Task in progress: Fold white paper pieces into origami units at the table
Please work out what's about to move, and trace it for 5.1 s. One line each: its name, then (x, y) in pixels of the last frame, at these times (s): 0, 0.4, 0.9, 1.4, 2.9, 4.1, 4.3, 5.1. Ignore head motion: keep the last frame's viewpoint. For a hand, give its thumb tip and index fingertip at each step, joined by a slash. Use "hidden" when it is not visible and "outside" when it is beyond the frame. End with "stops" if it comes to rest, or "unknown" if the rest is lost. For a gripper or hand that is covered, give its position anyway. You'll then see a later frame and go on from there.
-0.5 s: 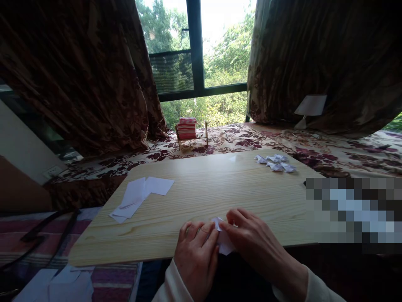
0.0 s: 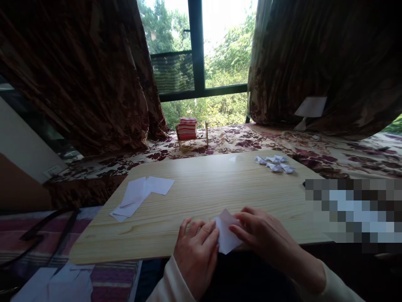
left hand: (215, 242)/(225, 231) (216, 243)/(224, 231) (216, 243)/(222, 233) (216, 244)/(222, 233) (217, 248)/(227, 230) (224, 249)/(222, 229) (224, 245)/(222, 228) (227, 250)/(228, 233)
right hand: (233, 225)/(238, 231) (225, 223)/(227, 232) (228, 234)/(226, 242) (223, 239)/(224, 247) (233, 249)/(223, 254) (249, 232)/(235, 223) (256, 233)/(239, 227) (240, 211)/(233, 215)

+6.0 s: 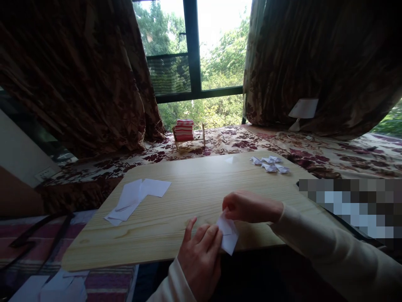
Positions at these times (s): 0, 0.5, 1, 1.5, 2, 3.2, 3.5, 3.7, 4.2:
white folded paper piece: (227, 234) (226, 239) (223, 239) (218, 237) (215, 237) (216, 234) (222, 235) stops
left hand: (221, 252)/(229, 234) (222, 255)/(229, 229) (217, 258)/(225, 231) (210, 259)/(220, 240) (206, 261)/(217, 241) (212, 260)/(218, 235) (212, 259)/(219, 235) (213, 258)/(219, 236) (216, 254)/(222, 235)
right hand: (228, 213)/(226, 215) (224, 220)/(224, 226) (223, 227)/(219, 231) (219, 234)/(220, 239) (218, 237)/(217, 242) (222, 238)/(216, 239) (241, 230)/(224, 225) (235, 237)/(222, 232) (238, 230)/(228, 229)

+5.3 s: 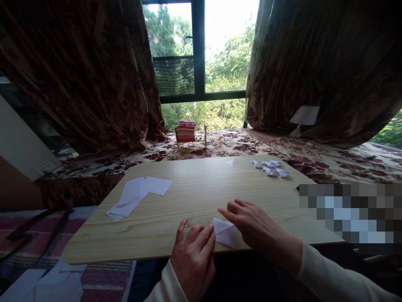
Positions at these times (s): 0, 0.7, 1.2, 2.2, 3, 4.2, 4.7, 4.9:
white folded paper piece: (224, 232) (224, 230) (224, 230) (223, 231) (223, 230) (218, 252) (224, 241) (224, 232)
left hand: (215, 249)/(223, 232) (220, 248)/(224, 233) (220, 247)/(220, 218) (218, 255)/(225, 232) (215, 248)/(224, 237) (223, 254)/(231, 274) (216, 238)/(218, 238) (213, 228)/(215, 239)
right hand: (230, 217)/(218, 213) (234, 227)/(227, 225) (232, 233)/(224, 230) (237, 237)/(226, 231) (236, 242)/(224, 234) (227, 243)/(221, 239) (227, 227)/(221, 233) (236, 227)/(228, 204)

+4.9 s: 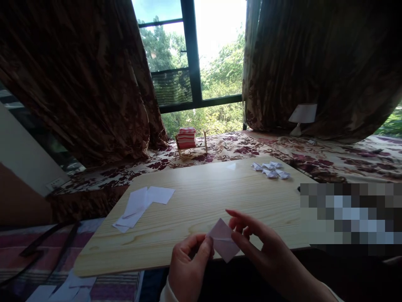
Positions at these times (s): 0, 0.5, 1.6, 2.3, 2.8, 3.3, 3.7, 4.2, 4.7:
white folded paper piece: (224, 240) (226, 234) (233, 232) (228, 234) (225, 239) (221, 238) (224, 236) (223, 237) (222, 240)
left hand: (213, 237)/(216, 247) (218, 240)/(223, 248) (218, 237)/(226, 225) (210, 227)/(213, 244) (215, 227)/(218, 237) (205, 226)/(205, 217) (219, 241)/(225, 232) (220, 243)/(224, 233) (208, 226)/(210, 228)
right hand: (236, 234)/(227, 212) (230, 240)/(221, 220) (235, 224)/(226, 226) (235, 226)/(222, 222) (229, 245)/(225, 248) (230, 229)/(233, 237) (230, 232)/(233, 239) (230, 235)/(224, 239) (230, 231)/(228, 241)

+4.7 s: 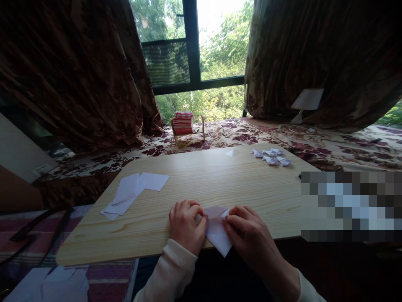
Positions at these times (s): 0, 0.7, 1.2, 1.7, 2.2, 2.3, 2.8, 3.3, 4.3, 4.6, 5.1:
white folded paper piece: (217, 229) (220, 231) (222, 232) (223, 233) (223, 238) (223, 239) (223, 240) (224, 241) (224, 239) stops
left hand: (203, 214)/(204, 216) (207, 218)/(208, 226) (212, 222)/(215, 229) (210, 228)/(218, 231) (213, 228)/(222, 228) (213, 230)/(221, 229) (213, 233)/(219, 233) (214, 244)/(221, 232) (232, 267)/(230, 238) (230, 265)/(231, 237) (219, 269)/(226, 241)
right hand: (226, 220)/(224, 230) (227, 224)/(225, 233) (228, 224)/(227, 234) (227, 225)/(228, 237) (229, 230)/(230, 237) (229, 230)/(231, 237) (231, 239)/(228, 233) (240, 234)/(232, 242) (243, 244)/(229, 238) (230, 235)/(226, 235) (233, 239)/(228, 242)

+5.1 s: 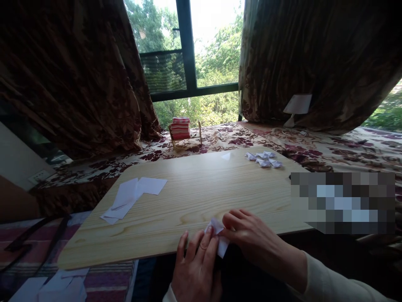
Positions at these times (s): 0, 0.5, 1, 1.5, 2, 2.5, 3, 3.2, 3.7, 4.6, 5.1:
left hand: (214, 265)/(220, 239) (208, 251)/(215, 229) (231, 267)/(221, 235) (228, 261)/(220, 234) (224, 261)/(218, 235) (222, 256)/(221, 236) (223, 257)/(220, 235) (223, 258)/(219, 235) (219, 252)/(219, 235) (217, 252)/(219, 235) (227, 263)/(221, 239)
right hand: (227, 237)/(222, 240) (229, 236)/(220, 239) (232, 233)/(221, 237) (220, 232)/(208, 229) (217, 235)/(206, 231) (223, 238)/(210, 234) (224, 239)/(215, 236) (222, 239)/(215, 239) (224, 238)/(216, 235) (232, 231)/(221, 245) (219, 229)/(212, 232)

